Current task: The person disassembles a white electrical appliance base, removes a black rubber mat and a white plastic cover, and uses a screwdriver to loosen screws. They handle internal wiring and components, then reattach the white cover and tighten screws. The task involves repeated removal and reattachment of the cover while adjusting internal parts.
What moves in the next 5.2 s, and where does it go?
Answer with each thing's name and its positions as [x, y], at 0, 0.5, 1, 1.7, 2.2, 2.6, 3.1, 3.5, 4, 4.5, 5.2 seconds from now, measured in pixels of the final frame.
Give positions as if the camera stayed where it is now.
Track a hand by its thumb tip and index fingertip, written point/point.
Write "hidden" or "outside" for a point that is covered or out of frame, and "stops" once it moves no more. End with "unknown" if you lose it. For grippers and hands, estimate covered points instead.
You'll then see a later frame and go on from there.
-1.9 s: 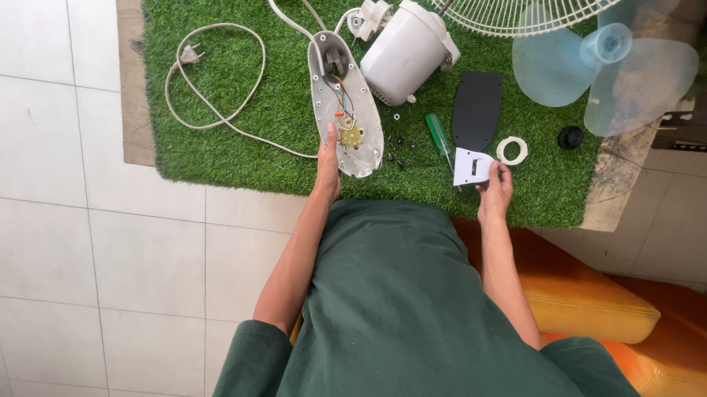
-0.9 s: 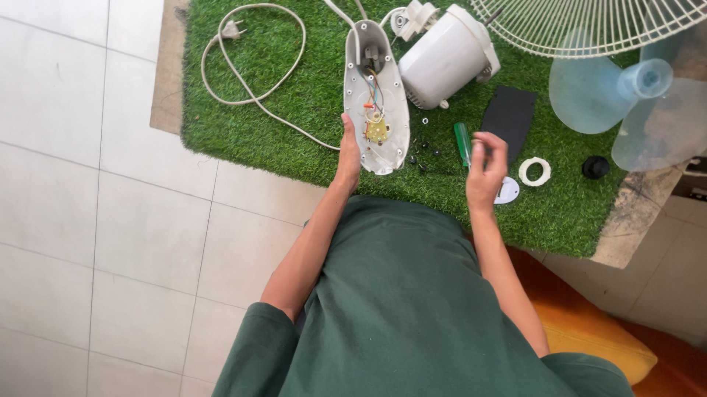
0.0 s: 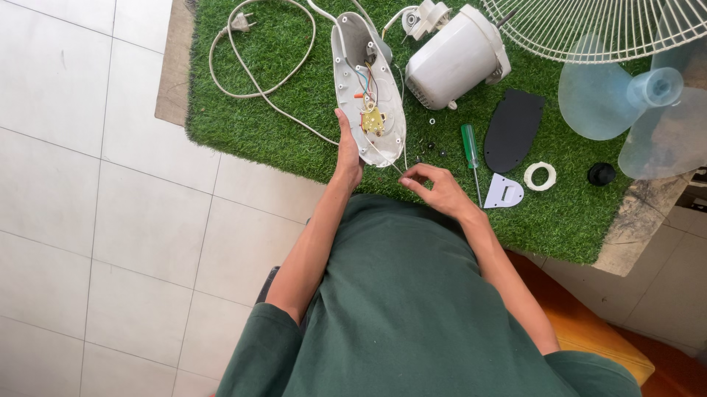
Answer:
white fan base housing: [368, 90] [371, 88] [356, 90] [373, 86] [400, 94] stops
thin white pull cord: [402, 169] [407, 180] [398, 187] [416, 169] [409, 189] stops
left hand: [336, 112]/[363, 108] [341, 112]/[366, 109] [328, 113]/[357, 105] [350, 111]/[370, 108] [374, 120]/[381, 113] stops
right hand: [403, 183]/[403, 180] [405, 195]/[406, 191] [399, 200]/[399, 195] [417, 177]/[413, 181] [431, 162]/[430, 153] [412, 120]/[415, 103] [396, 84]/[401, 74] [396, 81]/[401, 73] [393, 68]/[401, 50] [404, 65]/[412, 44] [408, 70]/[415, 48]

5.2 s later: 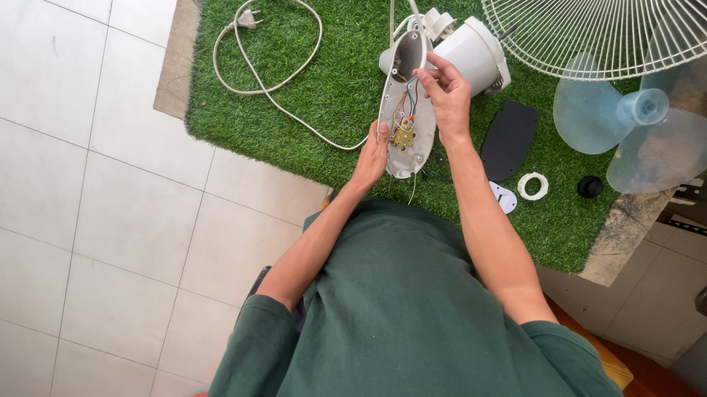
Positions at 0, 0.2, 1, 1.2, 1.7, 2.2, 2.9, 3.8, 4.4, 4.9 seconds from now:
white fan base housing: [404, 101] [404, 103] [404, 104] [406, 104] [375, 94] [334, 91] [343, 75] [310, 49] stops
black oval rubber mat: [509, 140] [509, 140] [509, 140] [509, 140] [509, 140] [509, 140] [509, 140] [494, 120] [537, 95] [511, 111]
left hand: [383, 125]/[386, 117] [383, 126]/[385, 118] [380, 125]/[383, 118] [381, 126]/[386, 121] [347, 116]/[358, 112] [325, 122]/[329, 116] [403, 125]/[389, 101] [472, 170]/[492, 139] [507, 115]/[514, 96] [473, 93]/[474, 91]
right hand: [419, 72]/[426, 52] [406, 75]/[415, 54] [410, 52]/[407, 34] [402, 46]/[397, 24] [451, 42]/[453, 20] [511, 136]/[514, 124] [516, 191]/[516, 184] [497, 208]/[497, 201] [491, 209]/[491, 203] [491, 206]/[490, 199]

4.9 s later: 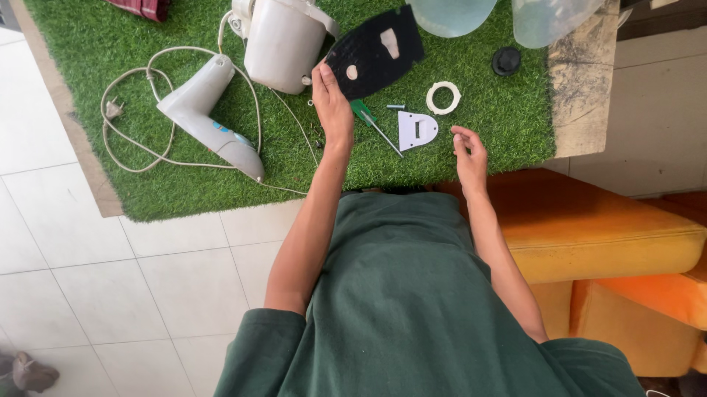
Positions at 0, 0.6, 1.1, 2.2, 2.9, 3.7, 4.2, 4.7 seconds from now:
black oval rubber mat: [373, 53] [400, 119] [408, 135] [405, 134] [498, 121] [508, 123] [494, 106] [482, 94]
white plastic ring nut: [443, 98] [443, 98] [443, 98] [443, 98] [443, 98] [458, 78] [436, 76] [436, 76]
left hand: [323, 67]/[335, 57] [344, 107]/[359, 101] [363, 117]/[368, 107] [375, 123]/[370, 104] [441, 118]/[440, 96] [448, 101]/[451, 57] [433, 104]/[430, 63] [374, 124]/[371, 107]
right hand: [456, 138]/[453, 130] [436, 125]/[431, 111] [437, 138]/[440, 142] [443, 142]/[447, 130] [505, 158]/[515, 153] [513, 160]/[529, 153] [506, 141]/[522, 131] [500, 132]/[518, 115]

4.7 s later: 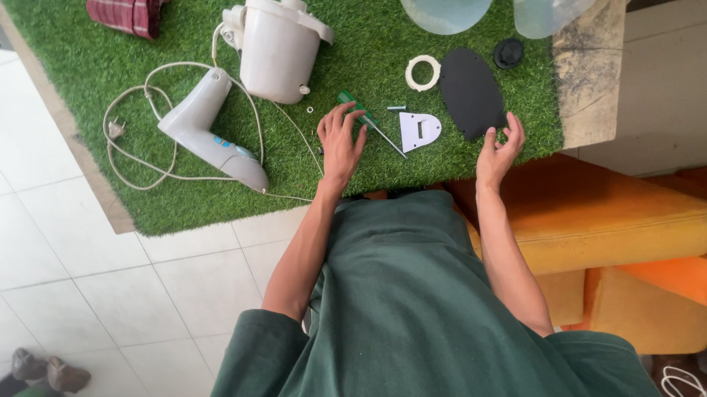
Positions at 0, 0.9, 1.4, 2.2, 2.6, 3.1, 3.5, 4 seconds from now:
white fan base housing: [207, 132] [207, 132] [207, 132] [241, 145] [247, 142] [246, 137] [251, 137] [248, 126]
black oval rubber mat: [472, 94] [423, 121] stops
left hand: [365, 128]/[362, 112] [229, 194]/[219, 187] [209, 168]/[206, 162] [223, 161]/[227, 152] [206, 158]/[219, 149] [171, 101]/[190, 88] [178, 92]/[190, 82] [187, 114]/[201, 99]
right hand: [491, 129]/[509, 112] [406, 128]/[402, 121] [306, 152]/[301, 147] [238, 168]/[250, 141] [252, 143]/[259, 128] [250, 137]/[256, 127] [255, 136]/[262, 130] [255, 124]/[255, 125]

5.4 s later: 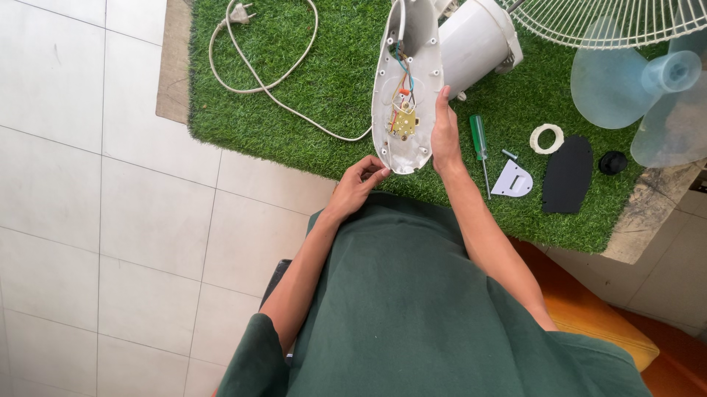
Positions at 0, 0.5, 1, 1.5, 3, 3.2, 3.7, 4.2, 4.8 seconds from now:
white fan base housing: [408, 86] [410, 87] [402, 90] [397, 95] [406, 101] [406, 103] [399, 103] [398, 113] [401, 115]
white slotted plastic cover: [513, 180] [513, 180] [513, 180] [513, 180] [517, 185] [523, 173] [466, 116] [424, 79] [418, 79]
thin white pull cord: [388, 163] [386, 162] [372, 182] stops
left hand: [388, 172]/[387, 174] [386, 172]/[387, 163] [366, 90]/[389, 93] [366, 94]/[387, 93] [374, 100]/[388, 101] [375, 100]/[388, 98] [371, 93]/[382, 95] [369, 90]/[383, 92] [370, 89]/[381, 89]
right hand: [448, 90]/[416, 86] [449, 93]/[420, 89] [439, 96]/[413, 94] [447, 115]/[437, 107] [529, 192]/[535, 188] [528, 185]/[537, 171] [462, 134]/[485, 101] [440, 94]/[452, 79] [434, 81]/[437, 74]

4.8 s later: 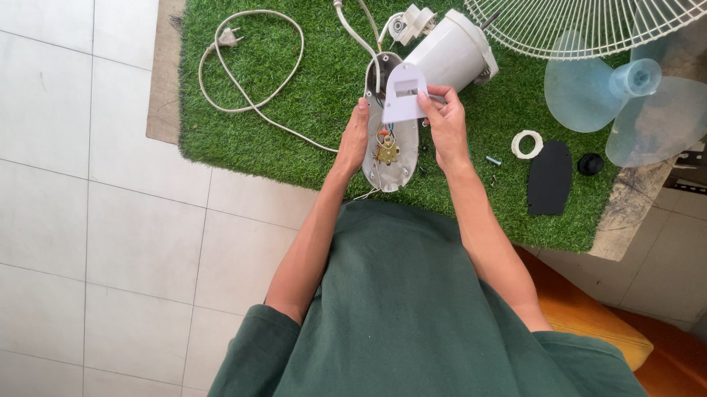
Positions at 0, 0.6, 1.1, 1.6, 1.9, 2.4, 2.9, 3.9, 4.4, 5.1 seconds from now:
white slotted plastic cover: [405, 93] [389, 84] stops
left hand: [360, 103]/[370, 103] [368, 102]/[375, 106] [367, 102]/[374, 106] [363, 101]/[371, 108] [367, 98]/[372, 112] [372, 99]/[373, 110] [370, 97]/[372, 110] [369, 75]/[373, 101] [385, 90]/[379, 104] [391, 91]/[381, 111]
right hand: [420, 94]/[422, 87] [403, 90]/[411, 80] [400, 88]/[411, 79] [396, 89]/[394, 58] [395, 87]/[392, 56] [391, 84]/[388, 55] [390, 89]/[390, 55] [398, 95]/[397, 61] [397, 100]/[399, 64] [408, 99]/[410, 70]

